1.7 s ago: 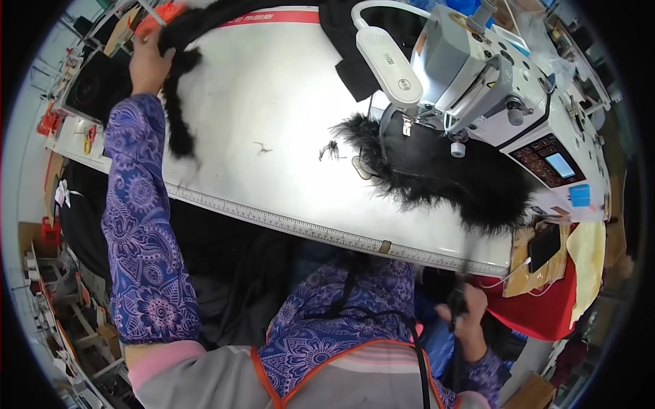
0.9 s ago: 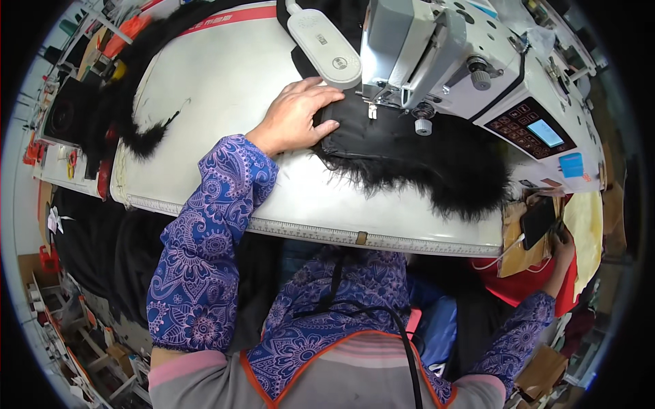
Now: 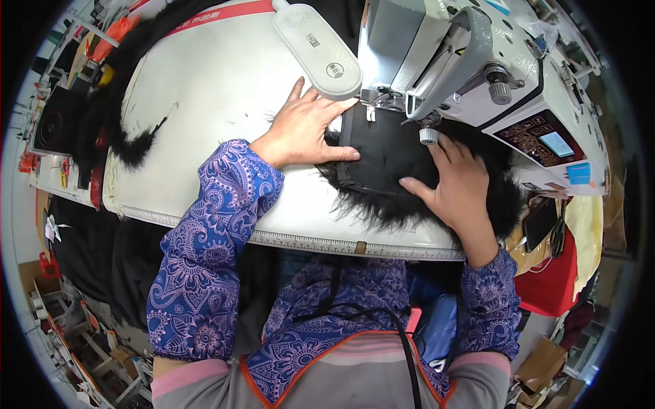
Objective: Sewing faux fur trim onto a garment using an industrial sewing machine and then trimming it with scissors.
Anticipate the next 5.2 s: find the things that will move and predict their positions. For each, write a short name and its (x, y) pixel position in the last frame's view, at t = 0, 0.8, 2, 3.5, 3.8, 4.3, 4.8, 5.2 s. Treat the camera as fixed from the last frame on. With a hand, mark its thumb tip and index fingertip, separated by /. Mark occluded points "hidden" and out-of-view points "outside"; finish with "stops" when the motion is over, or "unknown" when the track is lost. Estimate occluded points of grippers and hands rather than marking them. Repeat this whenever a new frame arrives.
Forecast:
black fur-trimmed garment: (394, 158) (389, 142) (388, 150) (402, 144) (394, 146) (376, 172) stops
left hand: (351, 155)/(352, 101) (323, 157)/(340, 138) (349, 152)/(353, 154) (325, 159)/(345, 148) (357, 157)/(362, 137) (362, 153)/(356, 111) (364, 143)/(361, 91) (363, 149)/(367, 127)
right hand: (417, 172)/(433, 140) (367, 157)/(359, 146) (375, 163)/(376, 148) (363, 173)/(356, 151) (383, 167)/(374, 143) (384, 163)/(378, 143) (387, 151)/(380, 138) (386, 149)/(376, 134)

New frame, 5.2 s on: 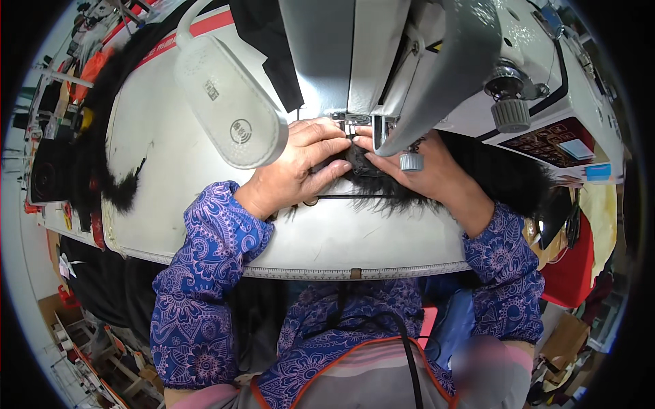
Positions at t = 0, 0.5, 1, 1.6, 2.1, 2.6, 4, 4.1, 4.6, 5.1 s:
black fur-trimmed garment: (374, 176) (372, 177) (370, 177) (373, 174) (374, 177) (374, 172) (263, 22) (249, 26) (184, 72) (177, 139)
left hand: (346, 166)/(347, 141) (345, 163)/(349, 140) (343, 165)/(352, 141) (346, 171)/(352, 145) (347, 173)/(350, 149) (343, 165)/(344, 144) (306, 81)/(284, 48) (251, 72)/(237, 48) (152, 100)/(148, 87) (157, 197)/(151, 186)
right hand: (375, 158)/(362, 144) (372, 162)/(359, 145) (370, 160)/(357, 149) (374, 155)/(364, 142) (371, 159)/(361, 148) (369, 150)/(361, 137) (436, 109)/(421, 88) (416, 105)/(405, 87) (401, 170)/(391, 159) (274, 171)/(234, 131)

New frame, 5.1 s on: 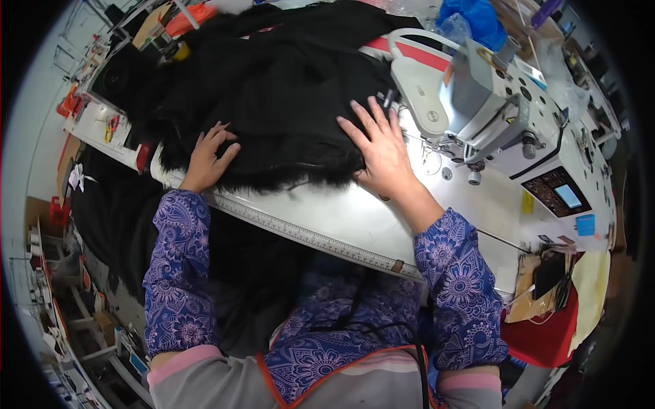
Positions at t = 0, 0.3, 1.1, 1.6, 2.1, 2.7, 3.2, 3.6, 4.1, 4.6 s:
black fur-trimmed garment: (287, 107) (276, 132) (279, 146) (283, 158) (281, 157) (285, 169) (285, 171) (290, 178) (295, 172) (290, 183)
left hand: (235, 147)/(232, 136) (231, 148)/(224, 143) (190, 125)/(193, 133) (184, 106)/(182, 112) (161, 100)/(164, 110) (234, 150)/(246, 141) (217, 137)/(225, 121) (203, 115)/(209, 114) (210, 104)/(215, 105) (279, 149)/(276, 118)
right hand: (355, 168)/(343, 124) (320, 251)/(299, 230) (292, 261)/(281, 245) (319, 269)/(304, 253) (313, 302)/(301, 293) (313, 132)/(276, 107) (324, 142)/(292, 123) (317, 99)/(314, 102) (334, 117)/(340, 115) (289, 146)/(292, 128)

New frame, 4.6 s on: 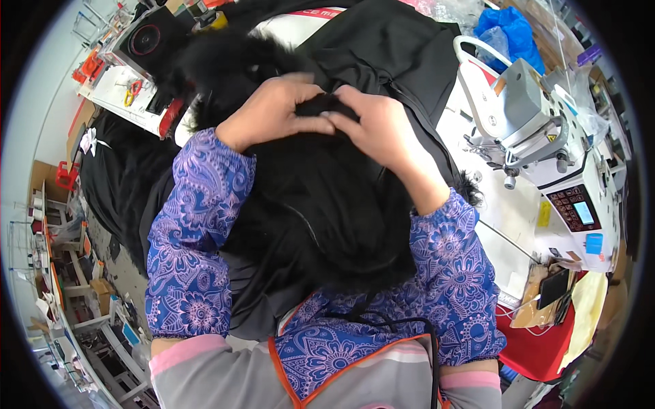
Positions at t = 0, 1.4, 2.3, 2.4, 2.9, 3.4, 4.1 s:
black fur-trimmed garment: (333, 164) (326, 161) (343, 105) (347, 106) (332, 72) (290, 73) (283, 74)
left hand: (327, 128)/(326, 96) (217, 76)/(217, 89) (318, 51)/(350, 33) (324, 32)/(348, 17) (341, 42)/(337, 73) (220, 45)/(240, 53) (240, 107)/(252, 101)
right hand: (336, 127)/(340, 109) (413, 90)/(407, 101) (336, 217)/(346, 172) (337, 206)/(347, 164) (333, 156)/(317, 137) (336, 146)/(328, 129) (325, 185)/(310, 177)

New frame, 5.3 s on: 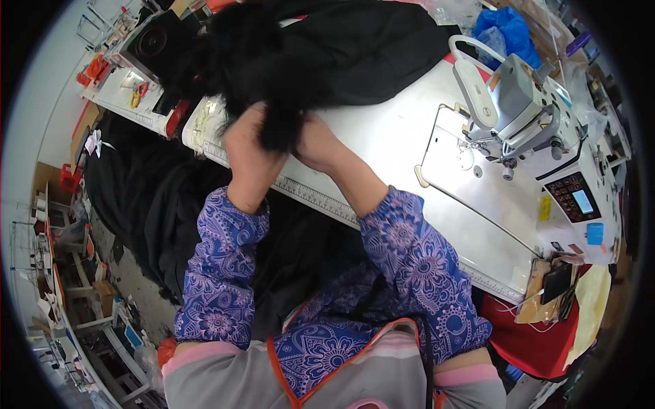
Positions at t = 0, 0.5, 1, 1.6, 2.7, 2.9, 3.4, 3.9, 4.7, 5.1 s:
black fur-trimmed garment: (302, 66) (347, 107) (337, 115) (285, 72) (343, 88) (340, 84) (345, 77) (330, 58) (304, 57) (304, 57)
short black fur strip: hidden hidden hidden hidden hidden hidden (539, 87) (513, 117) (484, 211) (443, 181)
left hand: (287, 119)/(281, 107) (300, 108)/(288, 94) (356, 220)/(351, 198) (242, 57)/(238, 48) (320, 81)/(322, 73) (318, 77)/(309, 81) (323, 89)/(309, 87) (361, 127)/(355, 110) (432, 191)/(436, 184) (408, 124)/(417, 129)
right hand: (274, 120)/(264, 111) (259, 29)/(254, 31) (301, 74)/(282, 78) (383, 239)/(374, 221) (528, 214)/(539, 203) (537, 118)/(546, 107) (544, 93)/(549, 96) (541, 164)/(543, 166) (470, 209)/(476, 202) (472, 221)/(474, 204)

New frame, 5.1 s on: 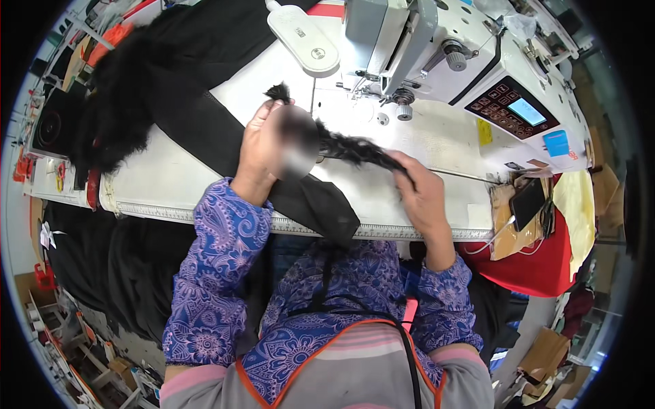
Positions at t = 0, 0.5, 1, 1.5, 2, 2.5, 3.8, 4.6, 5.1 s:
short black fur strip: (343, 146) (369, 180) (357, 167) (355, 167) (356, 149) (359, 145) (359, 136) (358, 144) (356, 142)
left hand: (280, 103)/(294, 103) (327, 148)/(331, 136) (338, 149)/(344, 140) (341, 137)/(345, 129) (343, 122)/(345, 113) (346, 111)/(346, 104) (347, 108)/(345, 105) (346, 118)/(344, 110) (345, 113)/(346, 107)
right hand: (396, 176)/(392, 156) (420, 149)/(407, 146) (371, 143)/(372, 132) (360, 142)/(361, 132) (365, 125)/(366, 115) (366, 120)/(364, 110) (363, 113)/(365, 103) (364, 120)/(365, 111) (363, 118)/(367, 110)

